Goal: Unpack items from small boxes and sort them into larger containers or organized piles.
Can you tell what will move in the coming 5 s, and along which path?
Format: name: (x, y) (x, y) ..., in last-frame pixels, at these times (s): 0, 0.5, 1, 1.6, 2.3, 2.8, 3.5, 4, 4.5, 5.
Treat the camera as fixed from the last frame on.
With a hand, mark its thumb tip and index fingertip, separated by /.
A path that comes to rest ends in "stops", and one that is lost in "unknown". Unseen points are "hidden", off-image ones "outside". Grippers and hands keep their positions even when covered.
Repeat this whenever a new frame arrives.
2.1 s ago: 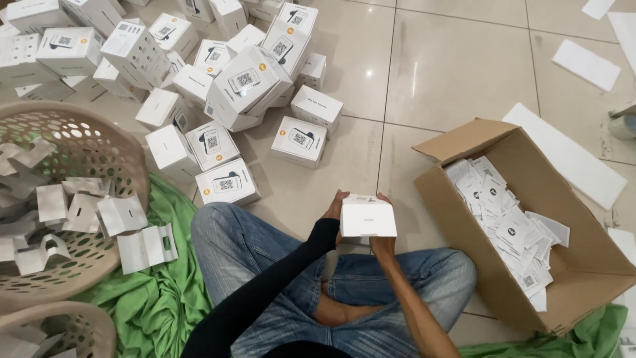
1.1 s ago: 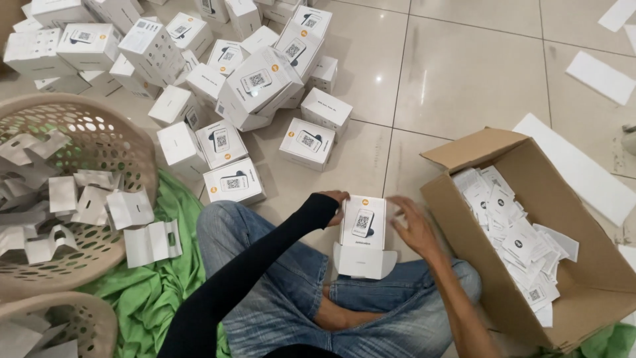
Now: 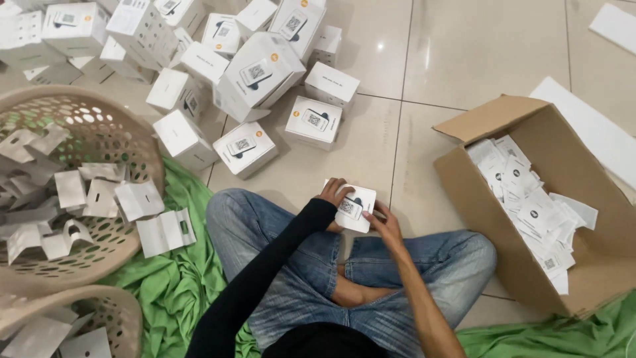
white product box: (353, 209) (385, 207) (373, 168) (361, 194) stops
white paper leaflets: hidden hidden hidden hidden (507, 155) (455, 169) (449, 195) (366, 220) (359, 212) (361, 202)
left hand: (337, 229)/(350, 189) (355, 216)/(383, 184) (367, 209)/(352, 178) (375, 177)/(364, 150) (532, 153)/(530, 147) (473, 158)/(472, 155) (461, 186)/(461, 181) (378, 211)/(376, 201) (343, 219)/(335, 193) (152, 240)/(129, 229)
right hand: (366, 213)/(373, 200) (401, 217)/(421, 211) (370, 190)/(366, 175) (527, 194)/(533, 185) (554, 163)/(557, 153) (541, 164)/(537, 154) (557, 180)/(561, 175) (425, 220)/(430, 210) (366, 219)/(376, 196) (229, 227)/(218, 215)

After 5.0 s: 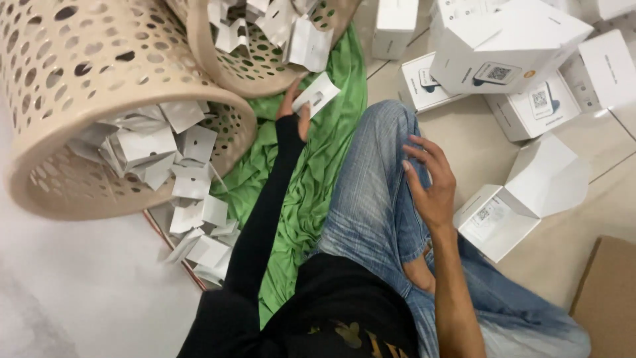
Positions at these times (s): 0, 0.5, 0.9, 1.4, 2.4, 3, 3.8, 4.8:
folded white cardboard insert with slot: (316, 95) (488, 212) (506, 260) (479, 219) (481, 224) stops
folded white cardboard insert with round hole: hidden hidden hidden hidden hidden (205, 188) (444, 281) (546, 248)
left hand: (311, 106)/(301, 80) (455, 212)/(471, 194) (522, 248)/(545, 235) (480, 198)/(488, 193) (189, 250)/(185, 211) (219, 204)/(216, 180) (447, 258)/(464, 233) (512, 237)/(552, 206)
right hand: (411, 164)/(412, 147) (520, 245)/(568, 225) (544, 268)/(560, 250) (511, 224)/(509, 215) (259, 243)/(252, 237) (305, 226)/(297, 213) (444, 291)/(480, 256) (563, 286)/(600, 257)

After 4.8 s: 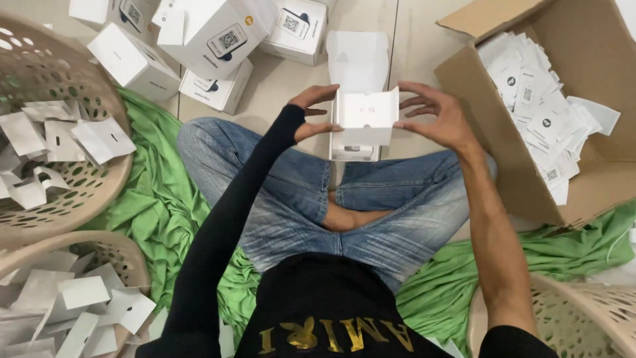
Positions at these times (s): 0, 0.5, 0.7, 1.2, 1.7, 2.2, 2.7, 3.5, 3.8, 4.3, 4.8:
white product box: (356, 139) (356, 139) (354, 100) (363, 97) (361, 103) (364, 101) (362, 118) hidden hidden hidden hidden
white product box: (217, 35) (217, 35) (217, 35) (217, 35) (217, 35) (217, 35) (217, 35) (217, 35) outside (366, 129) (341, 99)
folded white cardboard insert with round hole: (367, 115) (353, 103) (354, 110) (358, 117) (358, 117) (358, 117) hidden hidden hidden hidden hidden
left hand: (339, 130)/(341, 84) (337, 117)/(332, 69) (341, 92)/(326, 49) (340, 100)/(338, 59) (334, 99)/(338, 60) (336, 106)/(340, 60) (327, 135)/(344, 96) (263, 42)/outside (225, 13)/outside (310, 103)/(331, 116) (371, 143)/(374, 129)
right hand: (396, 131)/(399, 88) (373, 116)/(381, 77) (369, 82)/(389, 53) (387, 93)/(386, 66) (386, 102)/(387, 71) (386, 100)/(387, 70) (387, 142)/(381, 96) (336, 131)/(346, 90) (324, 142)/(322, 112) (367, 140)/(379, 124) (540, 95)/(554, 83)

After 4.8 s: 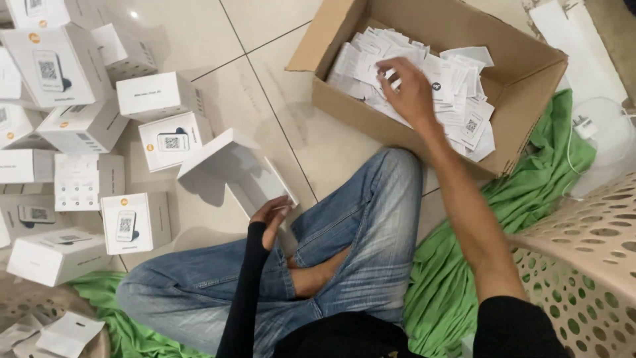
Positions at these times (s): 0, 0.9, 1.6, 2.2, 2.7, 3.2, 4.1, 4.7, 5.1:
white product box: (248, 179) (255, 182) (255, 182) (255, 182) (255, 189) (253, 197) stops
white paper leaflets: hidden (395, 49) (253, 196) (265, 219) (208, 215) (252, 199) (244, 207) stops
folded white cardboard insert with slot: (70, 333) (70, 333) (70, 333) (70, 333) (70, 333) (70, 333) (37, 350) (98, 314) (256, 263)
left hand: (281, 207)/(280, 191) (314, 211)/(316, 185) (253, 195)/(252, 196) (258, 209)/(270, 202) (208, 213)/(198, 200) (266, 199)/(233, 194) (92, 331)/(64, 333) (107, 351)/(99, 343) (230, 276)/(227, 256)
right hand: (374, 87)/(376, 72) (400, 69)/(398, 58) (412, 59)/(402, 45) (311, 170)/(306, 156) (262, 217)/(262, 183) (262, 230)/(253, 205) outside (181, 324)/(145, 325) (252, 259)/(233, 247)

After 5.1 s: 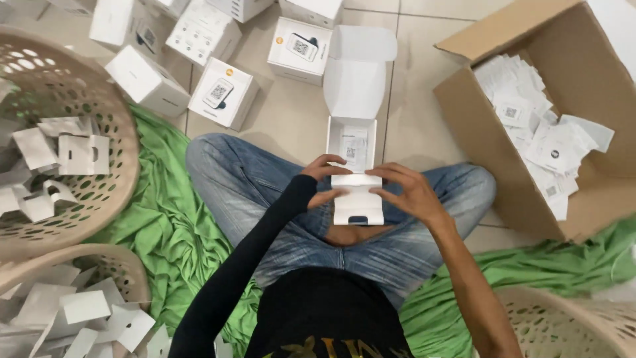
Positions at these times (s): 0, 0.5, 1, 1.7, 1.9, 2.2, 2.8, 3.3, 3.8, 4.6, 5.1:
folded white cardboard insert with slot: (357, 199) (360, 162) (349, 153) (349, 153) (349, 153) (349, 153) (349, 153) (349, 153) (349, 153) (349, 153) hidden
folded white cardboard insert with round hole: hidden hidden hidden outside outside outside (238, 210) (176, 254) (165, 309) (263, 228) (381, 151)
left hand: (343, 194)/(348, 176) (348, 140)/(349, 138) (193, 265)/(182, 252) outside outside outside (230, 201)/(216, 176) (183, 284)/(145, 264) (172, 309)/(124, 266) (237, 246)/(225, 199) (351, 170)/(361, 134)
right hand: (372, 193)/(365, 173) (374, 146)/(370, 137) (231, 207)/(226, 205) outside outside (169, 344)/(148, 344) (301, 227)/(298, 169) (223, 278)/(201, 229) (215, 288)/(170, 271) (312, 230)/(295, 182) (392, 181)/(398, 143)

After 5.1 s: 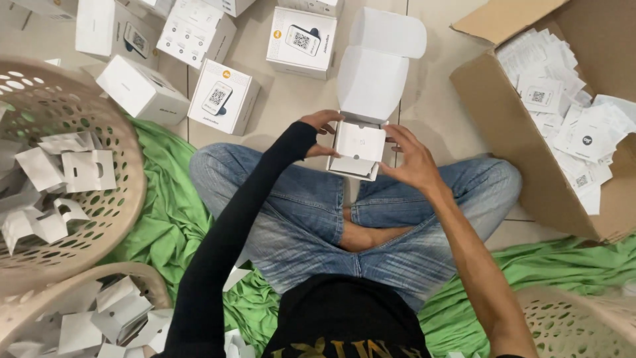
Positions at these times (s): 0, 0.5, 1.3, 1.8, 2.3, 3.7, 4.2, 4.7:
white product box: (358, 144) (364, 139) (360, 146) (369, 126) (366, 135) hidden hidden hidden
white product box: (301, 42) (301, 42) (301, 42) (301, 42) (301, 42) (339, 113) (352, 139) (341, 120)
folded white cardboard insert with round hole: (360, 144) (345, 132) (355, 152) (355, 152) hidden hidden hidden hidden
left hand: (337, 158)/(343, 119) (339, 149)/(340, 107) (355, 95)/(340, 70) (339, 133)/(339, 87) (320, 156)/(348, 116) (328, 122)/(313, 95) (321, 111)/(326, 97) (327, 151)/(308, 121)
right hand: (380, 166)/(383, 126) (381, 156)/(384, 117) (382, 102)/(390, 83) (390, 125)/(385, 99) (389, 164)/(386, 123) (361, 127)/(384, 104) (363, 174)/(360, 155) (383, 133)/(382, 104)

